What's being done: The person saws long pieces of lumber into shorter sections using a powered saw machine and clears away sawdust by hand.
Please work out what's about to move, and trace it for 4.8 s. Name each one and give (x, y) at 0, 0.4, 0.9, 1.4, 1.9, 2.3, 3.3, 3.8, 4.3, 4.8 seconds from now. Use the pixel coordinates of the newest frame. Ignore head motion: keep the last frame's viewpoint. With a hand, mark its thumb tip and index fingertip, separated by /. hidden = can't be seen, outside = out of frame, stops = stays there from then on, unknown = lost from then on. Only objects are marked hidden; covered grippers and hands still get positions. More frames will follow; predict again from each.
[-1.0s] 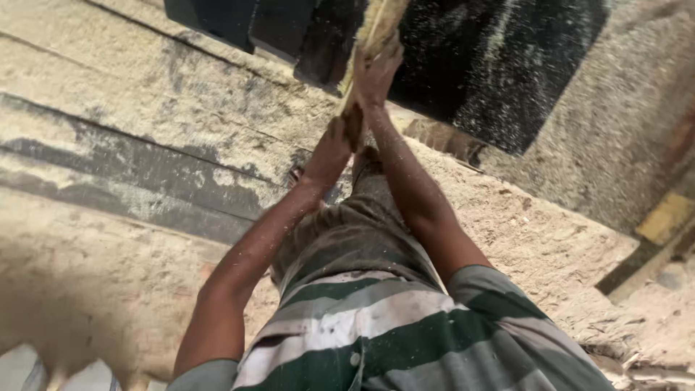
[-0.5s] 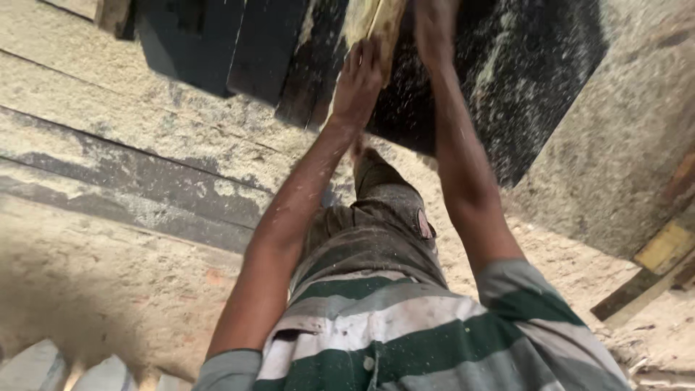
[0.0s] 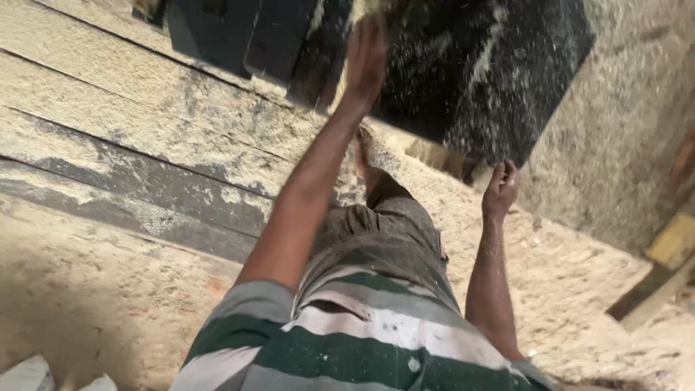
narrow golden-brown wood length: hidden hidden hidden outside (600, 178) (504, 123) (412, 67) (433, 33) outside outside
left hand: (374, 45)/(380, 12) (316, 185)/(308, 176) (310, 226)/(297, 217) (341, 205)/(331, 191) (379, 200)/(373, 188) (447, 168)/(427, 136) (405, 136)/(386, 104) (408, 61)/(418, 42) (427, 2)/outside (380, 192)/(381, 187)
right hand: (498, 162)/(499, 158) (486, 203)/(488, 199) (625, 240)/(648, 255) outside/(690, 249) (568, 191)/(545, 176) (411, 174)/(410, 166) (417, 28)/(452, 24) (494, 32)/(499, 14) (565, 161)/(567, 168) (584, 162)/(600, 159)

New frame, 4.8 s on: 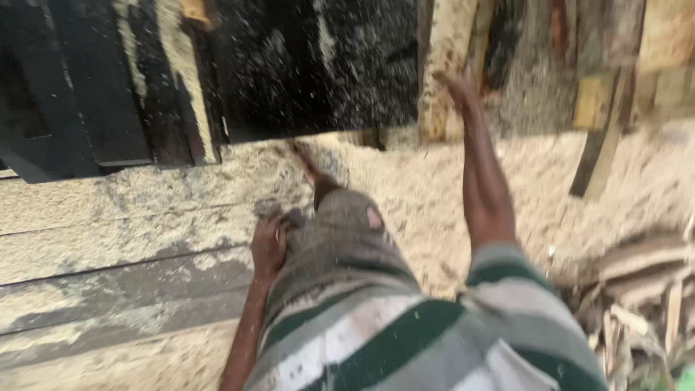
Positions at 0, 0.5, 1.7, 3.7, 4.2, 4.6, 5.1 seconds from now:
thick pale mottled log piece: (448, 60) (253, 141) (171, 155) (172, 133) (264, 63) (258, 114) (186, 190)
left hand: (287, 217)/(287, 211) (290, 205)/(287, 202) (258, 176)/(237, 158) (257, 153)/(215, 146) (225, 96)/(200, 76) (251, 126)/(219, 111) (264, 218)/(243, 205)
right hand: (435, 68)/(452, 53) (274, 166)/(308, 131) (266, 136)/(266, 117) (223, 66)/(232, 40) (328, 47)/(363, 12) (306, 111)/(342, 83) (226, 135)/(250, 104)

